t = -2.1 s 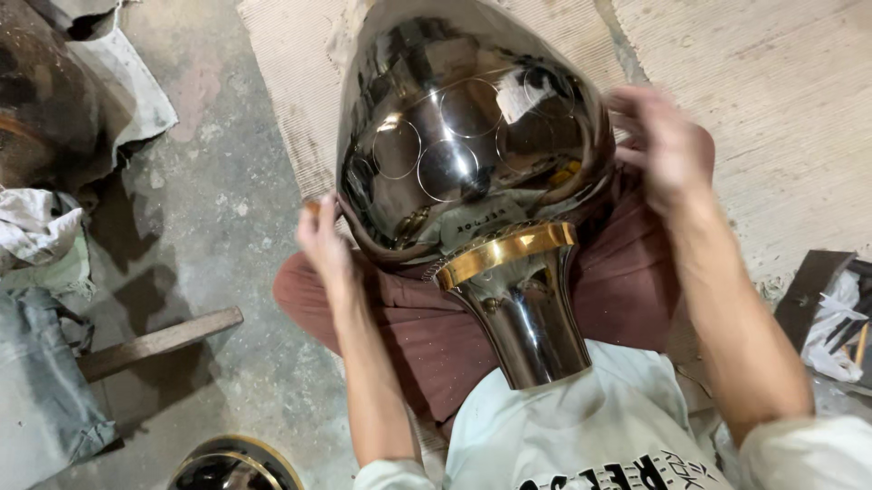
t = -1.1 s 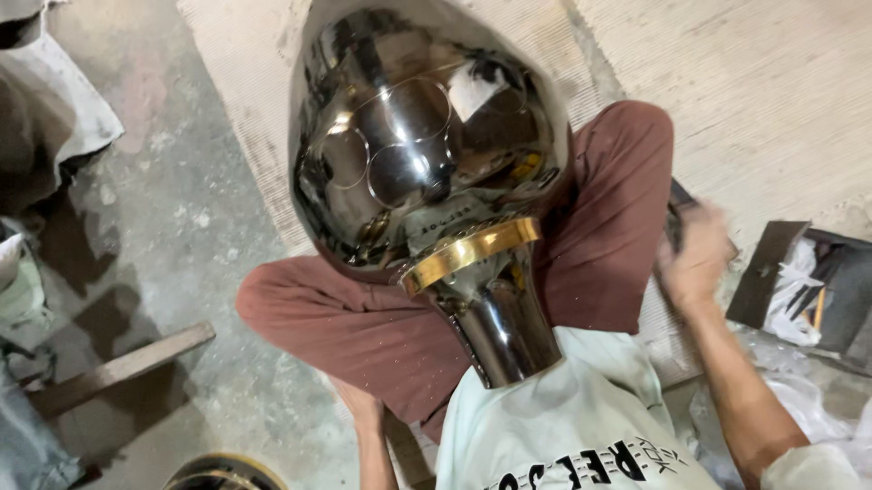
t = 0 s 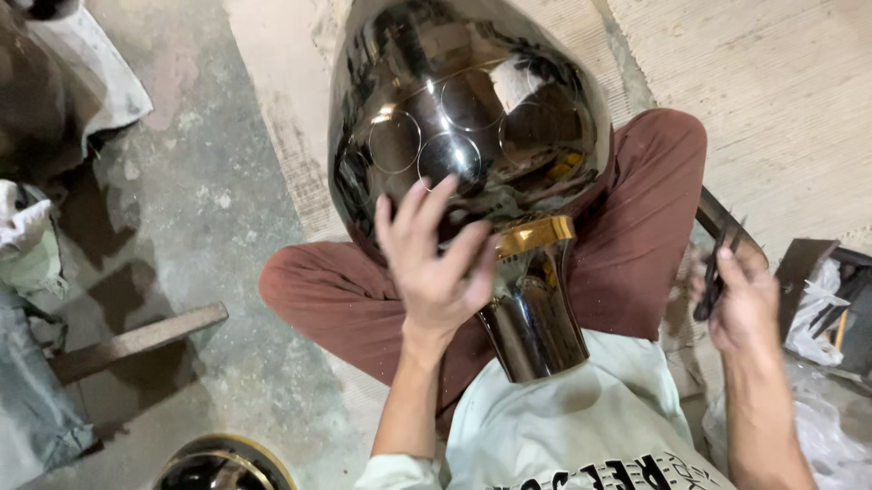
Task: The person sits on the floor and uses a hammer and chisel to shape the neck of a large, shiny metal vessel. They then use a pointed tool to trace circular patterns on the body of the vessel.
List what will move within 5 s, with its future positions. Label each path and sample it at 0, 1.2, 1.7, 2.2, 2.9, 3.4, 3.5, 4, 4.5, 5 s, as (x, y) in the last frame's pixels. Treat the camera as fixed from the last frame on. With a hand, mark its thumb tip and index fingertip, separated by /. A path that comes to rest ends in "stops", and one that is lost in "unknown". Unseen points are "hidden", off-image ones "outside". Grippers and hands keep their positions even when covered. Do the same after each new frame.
dark metal divider compass: (717, 269) (594, 229) (584, 221) (574, 212) (535, 186) (555, 187) (559, 188) (579, 189) (576, 193) (578, 200)
left hand: (486, 236)/(477, 225) (523, 226)/(537, 190) (522, 225)/(538, 190) (523, 223)/(540, 189) (521, 214)/(531, 191) (515, 205)/(519, 190) (504, 206)/(499, 201) (483, 208)/(469, 191) (510, 198)/(481, 176) (522, 194)/(488, 177)
right hand: (712, 231)/(711, 219) (603, 252)/(596, 209) (596, 253)/(590, 196) (588, 247)/(582, 193) (583, 228)/(550, 175) (586, 202)/(560, 169) (577, 207)/(545, 167) (603, 218)/(586, 198) (589, 223)/(584, 207) (587, 225)/(587, 212)

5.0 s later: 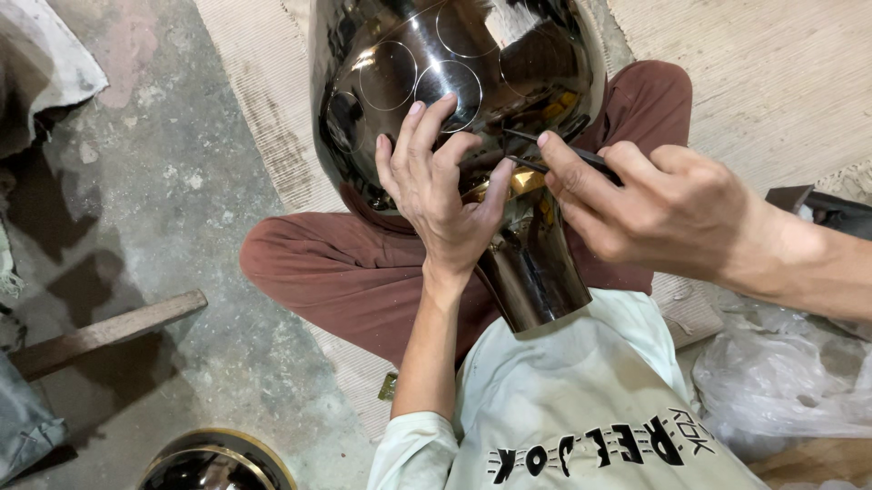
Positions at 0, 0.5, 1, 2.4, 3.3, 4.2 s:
large shiny metal vessel: (459, 118) (460, 116) (469, 108) (476, 95) (467, 106) (470, 118)
dark metal divider compass: (570, 158) (541, 154) hidden (567, 117) (571, 110) (585, 130)
left hand: (511, 158)/(478, 138) (502, 158)/(460, 132) (594, 315)/(577, 254) (600, 294)/(622, 288) (551, 130)/(555, 48) (463, 100)/outside
right hand: (579, 183)/(578, 170) (581, 177)/(531, 139) (590, 144)/(538, 111) (574, 120)/(603, 164) (609, 115)/(595, 76) (671, 159)/(569, 147)

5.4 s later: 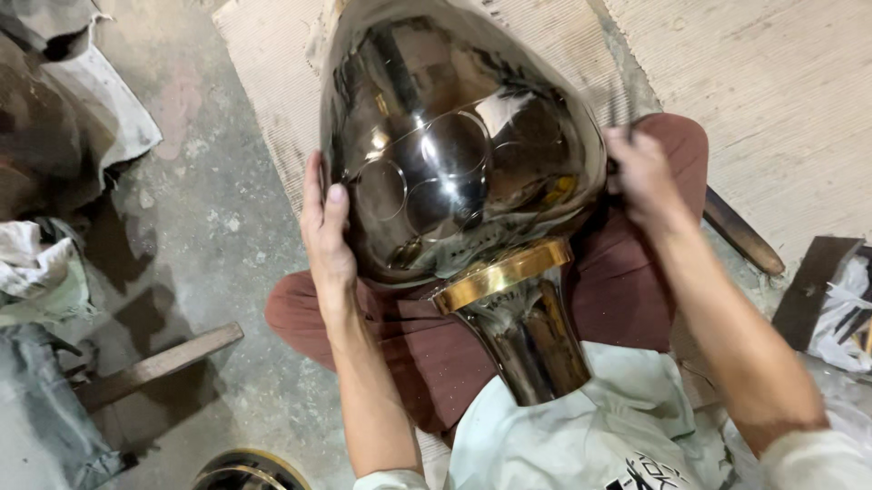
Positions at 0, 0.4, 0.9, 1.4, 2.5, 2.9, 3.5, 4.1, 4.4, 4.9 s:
dark metal divider compass: (617, 122) (603, 119) (689, 200) (595, 223) (528, 210) (556, 193) (575, 206) (573, 207) (507, 204) (579, 189)
left hand: (340, 182)/(313, 146) (302, 210)/(307, 162) (428, 258)/(383, 219) (542, 272)/(547, 216) (540, 267)/(537, 218) (540, 264)/(541, 211) (532, 266)/(534, 209) (532, 268)/(532, 213) (501, 258)/(469, 224) (516, 256)/(486, 220)
right hand: (599, 94)/(582, 113) (584, 103)/(569, 108) (645, 224)/(652, 175) (615, 262)/(604, 204) (587, 233)/(552, 201) (610, 215)/(566, 166) (583, 249)/(580, 185) (592, 244)/(588, 185) (584, 213)/(551, 187) (619, 209)/(584, 156)

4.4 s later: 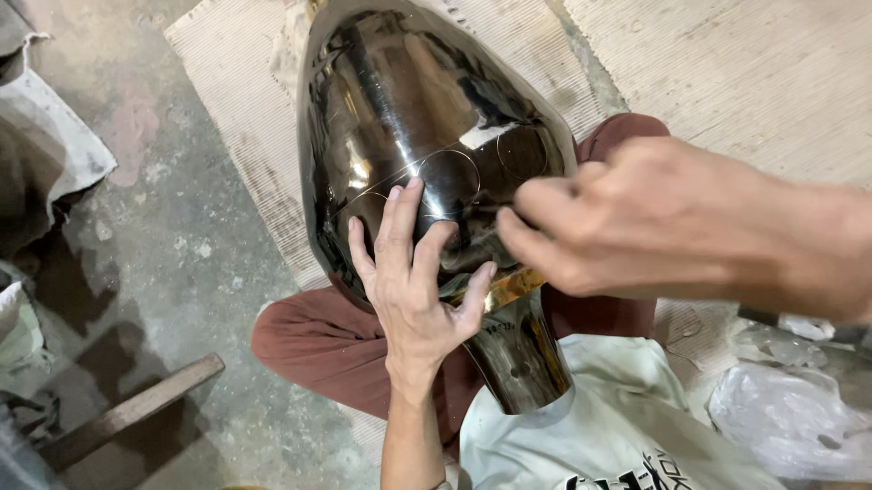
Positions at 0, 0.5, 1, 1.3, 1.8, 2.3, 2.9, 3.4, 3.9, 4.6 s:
dark metal divider compass: (493, 208) (562, 188) (583, 218) (569, 188) (559, 201) (550, 212) (585, 164) (611, 128) (570, 139) (564, 220)
left hand: (491, 262)/(457, 230) (506, 259)/(474, 225) (564, 222)/(535, 181) (551, 200)/(534, 180) (404, 193)/(386, 113) (369, 183)/(380, 111) (350, 197)/(360, 132) (295, 222)/(287, 178) (279, 233)/(313, 197) (522, 255)/(518, 210)
right hand: (570, 210)/(535, 188) (604, 204)/(564, 155) (568, 190)/(623, 221) (572, 203)/(556, 161) (567, 215)/(557, 211) (619, 216)/(557, 185) (577, 195)/(614, 177) (572, 120)/(557, 128) (552, 128)/(553, 159) (584, 253)/(571, 202)

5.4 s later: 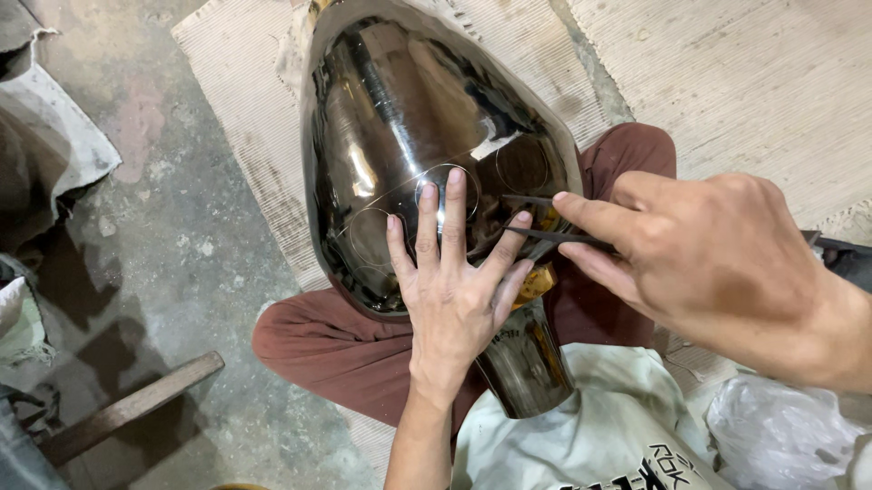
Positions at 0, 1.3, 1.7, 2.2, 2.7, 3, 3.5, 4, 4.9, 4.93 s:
dark metal divider compass: (565, 223) hidden (539, 196) (569, 206) (537, 191) (534, 201) (528, 216) (545, 186) (569, 143) (569, 142)
left hand: (527, 264)/(525, 216) (511, 254)/(458, 208) (520, 247)/(462, 194) (555, 217)/(533, 176) (490, 238)/(420, 117) (467, 242)/(417, 123) (453, 245)/(408, 126) (422, 262)/(397, 138) (298, 249)/(283, 197) (297, 249)/(282, 198)
right hand: (578, 257)/(570, 199) (560, 193)/(566, 163) (597, 212)/(583, 180) (551, 177)/(606, 196) (550, 183)/(542, 187) (542, 245)/(544, 231) (613, 226)/(549, 194) (604, 227)/(564, 198) (550, 116)/(534, 141) (551, 115)/(535, 140)

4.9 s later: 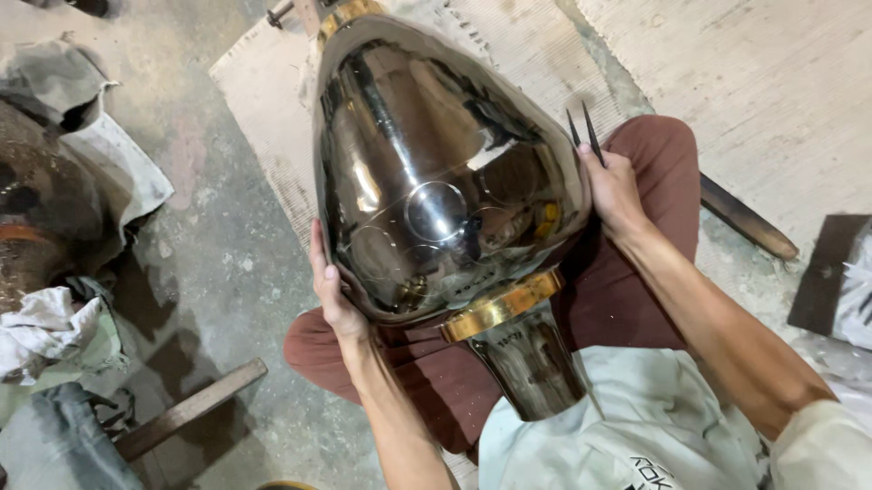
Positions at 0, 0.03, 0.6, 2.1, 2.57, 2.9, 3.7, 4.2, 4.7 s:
dark metal divider compass: (587, 139) (587, 138) (652, 182) (585, 221) (579, 219) (558, 214) (543, 206) (555, 210) (557, 212)
left hand: (326, 261)/(312, 213) (325, 262)/(312, 214) (360, 274)/(350, 250) (547, 261)/(540, 214) (546, 261)/(539, 213) (546, 259)/(536, 214) (547, 252)/(537, 210) stops
right hand: (565, 113)/(552, 140) (566, 113)/(552, 139) (616, 208)/(622, 158) (593, 258)/(591, 197) (596, 253)/(595, 192) (595, 230)/(578, 187) (610, 217)/(548, 187) (619, 227)/(545, 196) (622, 233)/(548, 202)

